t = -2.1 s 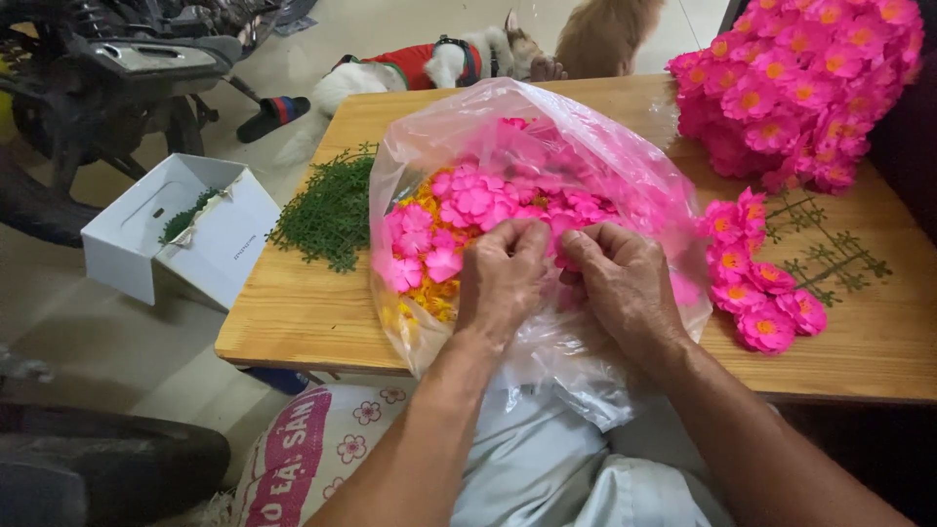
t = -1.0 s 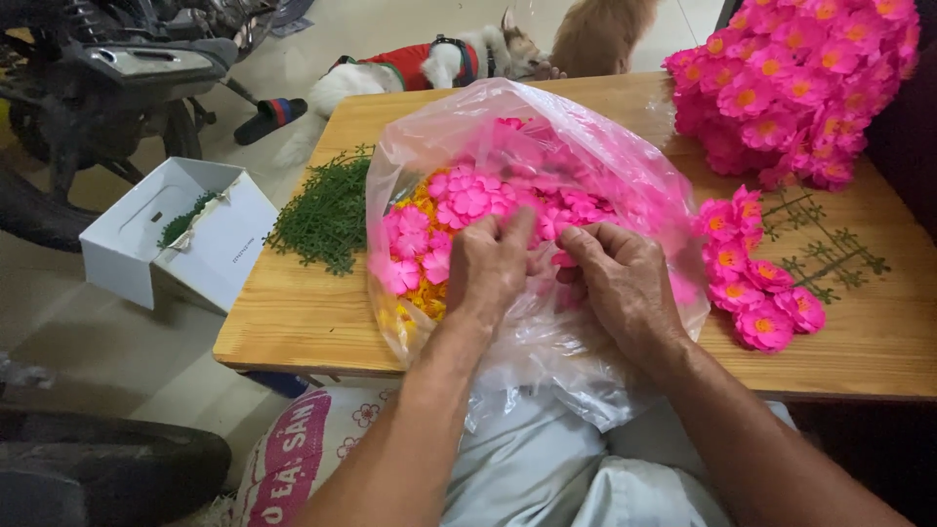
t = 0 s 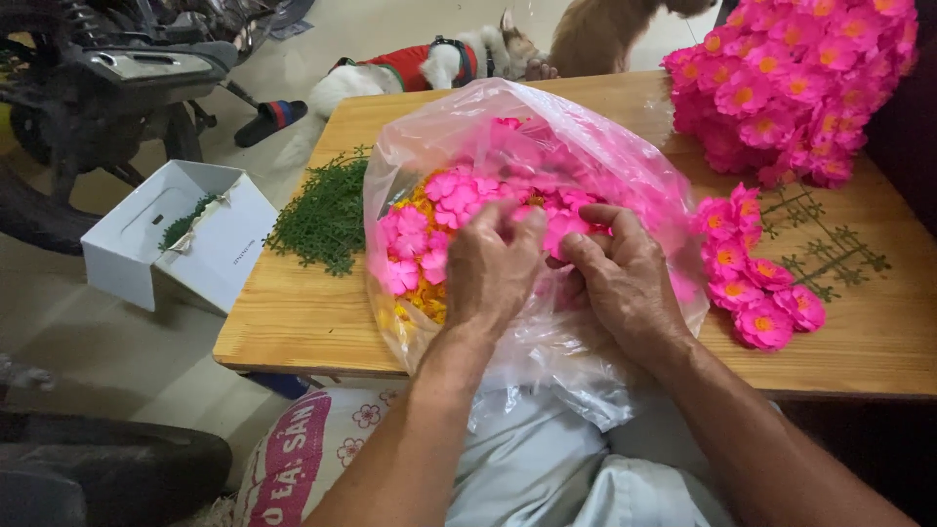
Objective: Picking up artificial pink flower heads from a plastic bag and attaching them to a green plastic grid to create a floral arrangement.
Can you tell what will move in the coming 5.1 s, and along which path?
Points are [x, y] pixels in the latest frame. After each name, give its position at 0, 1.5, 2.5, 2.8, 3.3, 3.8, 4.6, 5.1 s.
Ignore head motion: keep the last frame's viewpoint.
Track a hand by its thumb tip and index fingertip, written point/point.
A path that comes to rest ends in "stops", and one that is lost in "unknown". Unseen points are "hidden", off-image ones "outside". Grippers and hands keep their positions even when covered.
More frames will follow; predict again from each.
left hand: [547, 214]/[528, 205] [544, 228]/[547, 258] [464, 187]/[441, 179] [572, 226]/[564, 238] [536, 210]/[543, 255] [515, 191]/[525, 241] [558, 228]/[547, 205] [547, 224]/[572, 225]
right hand: [574, 238]/[579, 210] [557, 241]/[559, 225] [568, 233]/[565, 249] [561, 234]/[563, 256] [555, 233]/[553, 248] [557, 237]/[554, 239] [564, 237]/[557, 242] [594, 203]/[569, 236]

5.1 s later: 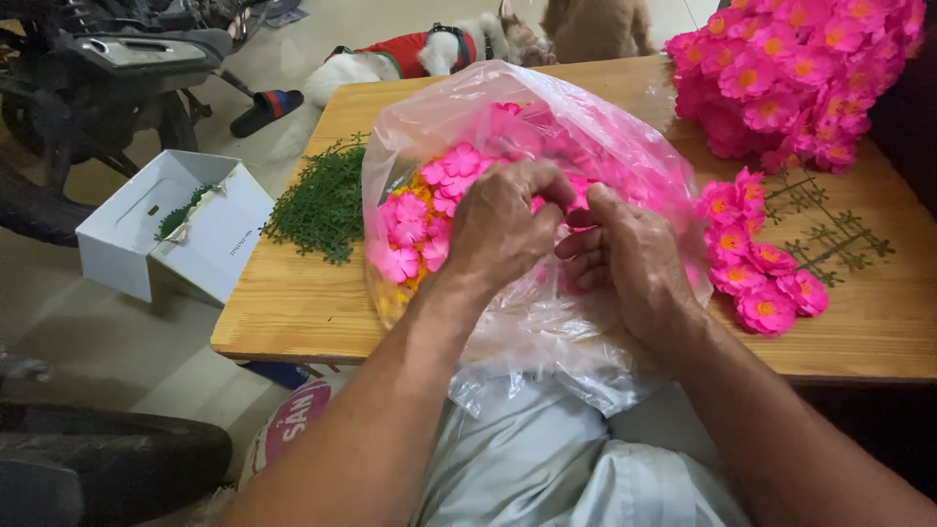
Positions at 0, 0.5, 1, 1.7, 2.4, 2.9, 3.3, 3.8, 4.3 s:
stack of pink fabric petals: [571, 202] [566, 220] [565, 219] [561, 222] [557, 224] [560, 227] [553, 232] [566, 225] [554, 227]
left hand: [550, 209]/[575, 210] [566, 213]/[564, 220] [559, 211]/[554, 220] [559, 221]/[558, 236] [548, 215]/[551, 240] [554, 204]/[554, 242] [528, 172]/[527, 205] [576, 218]/[566, 227] [528, 202]/[550, 231]
right hand: [597, 187]/[572, 222] [571, 216]/[565, 235] [575, 217]/[569, 229] [566, 214]/[563, 231] [570, 215]/[565, 224] [550, 235]/[557, 227] [565, 240]/[565, 222] [565, 235]/[570, 214] [555, 230]/[560, 220]

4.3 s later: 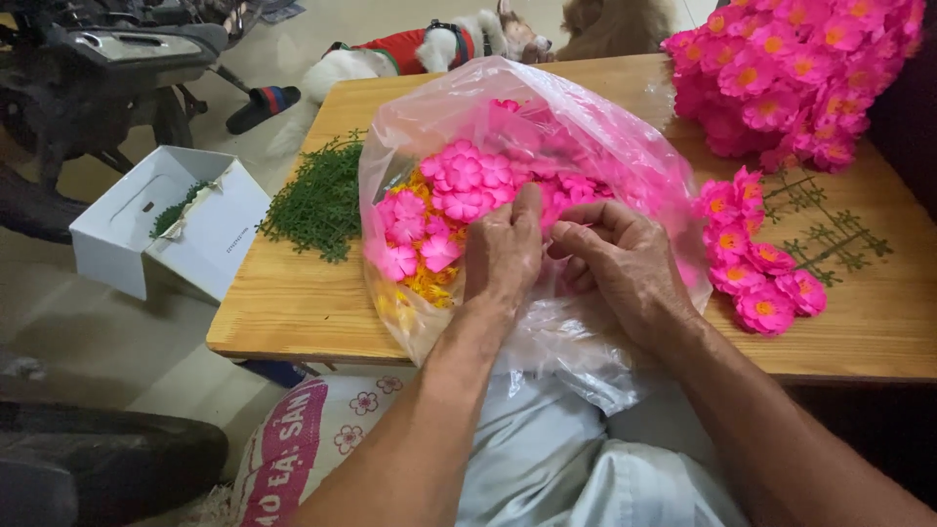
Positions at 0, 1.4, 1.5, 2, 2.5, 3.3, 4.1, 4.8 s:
left hand: [529, 200]/[550, 230] [551, 203]/[549, 224] [549, 203]/[548, 222] [570, 215]/[561, 238] [549, 196]/[559, 229] [496, 167]/[501, 190] [546, 208]/[547, 232] [560, 235]/[560, 252]
right hand: [556, 228]/[561, 218] [558, 218]/[555, 224] [562, 221]/[556, 227] [569, 227]/[565, 225] [555, 219]/[557, 217] [560, 241]/[562, 245] [559, 223]/[562, 227] [570, 217]/[567, 234]

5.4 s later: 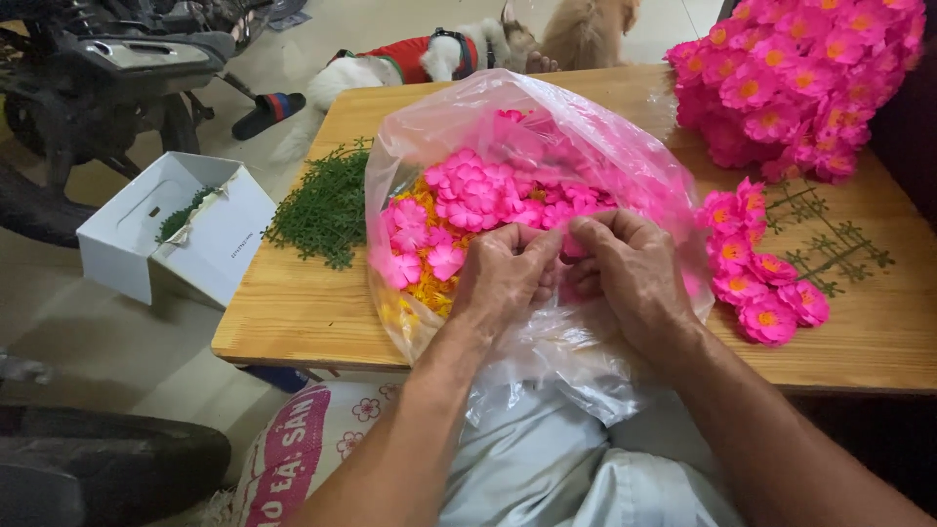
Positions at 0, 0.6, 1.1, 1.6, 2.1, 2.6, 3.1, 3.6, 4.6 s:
stack of pink fabric petals: [568, 236] [564, 238] [558, 239] [561, 229] [561, 231] [559, 227] [532, 221] [556, 230] [554, 228]
left hand: [564, 233]/[559, 250] [562, 241]/[562, 250] [561, 249]/[560, 257] [550, 244]/[553, 255] [548, 245]/[551, 246] [560, 245]/[560, 246] [545, 232]/[543, 248] [549, 245]/[552, 256] [556, 239]/[556, 248]
right hand: [573, 220]/[568, 234] [566, 233]/[574, 234] [555, 240]/[566, 237] [574, 231]/[572, 236] [567, 241]/[572, 227] [562, 235]/[574, 224] [571, 228]/[574, 224] [582, 209]/[577, 236] [567, 225]/[562, 236]

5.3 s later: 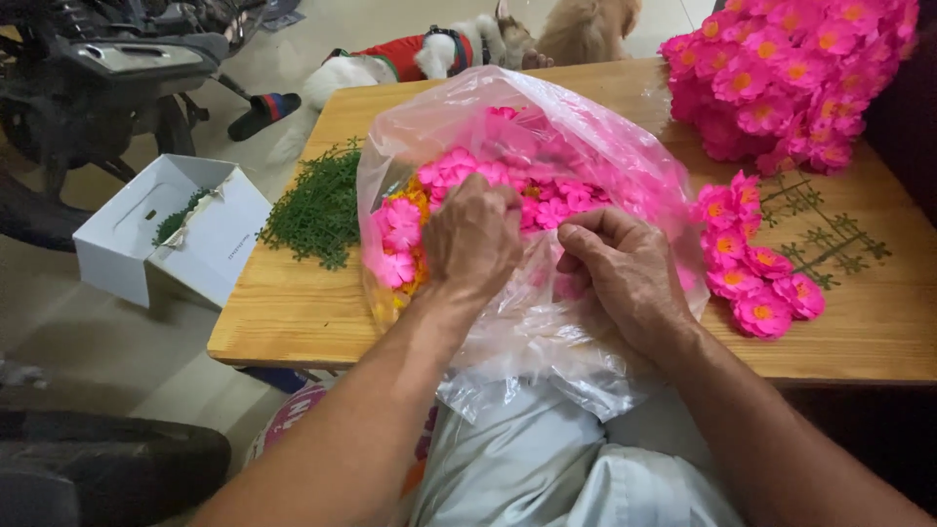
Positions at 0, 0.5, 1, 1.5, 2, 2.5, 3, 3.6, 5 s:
left hand: [518, 218]/[520, 214] [498, 183]/[496, 178] [474, 186]/[468, 171] [526, 209]/[540, 174] [513, 176]/[520, 167] [555, 202]/[558, 190] [522, 167]/[531, 154] [519, 217]/[519, 212] [564, 222]/[552, 221]
right hand: [562, 228]/[558, 228] [565, 227]/[561, 229] [564, 227]/[560, 227] [564, 231]/[562, 230] [564, 228]/[560, 227] [569, 221]/[572, 214] [574, 224]/[587, 205] [572, 228]/[573, 217] [591, 219]/[598, 211]

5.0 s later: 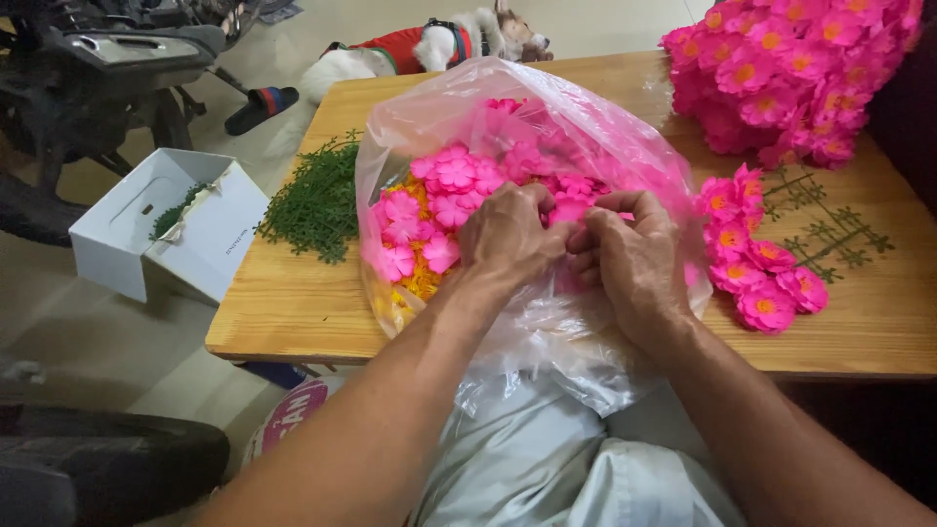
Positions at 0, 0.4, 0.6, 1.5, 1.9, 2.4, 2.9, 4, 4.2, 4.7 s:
stack of pink fabric petals: [568, 215] [557, 204] [550, 208] [555, 218] [557, 221] [562, 221] [552, 225] [550, 228] [551, 226] [554, 234]
single pink fabric petal layer: hidden hidden hidden hidden hidden hidden [517, 187] [490, 173] [499, 179] [499, 179]
left hand: [566, 216]/[554, 215] [549, 203]/[550, 228] [541, 202]/[548, 225] [547, 213]/[545, 234] [518, 194]/[526, 214] [573, 218]/[559, 225] [520, 186]/[525, 206] [491, 169]/[494, 182] [471, 137]/[446, 146] [537, 215]/[538, 237]
right hand: [593, 213]/[600, 205] [579, 212]/[573, 225] [570, 216]/[565, 226] [560, 223]/[556, 226] [562, 223]/[563, 217] [574, 223]/[567, 215] [556, 226]/[561, 209] [561, 230]/[563, 213] [561, 231]/[564, 213] [553, 228]/[556, 213]

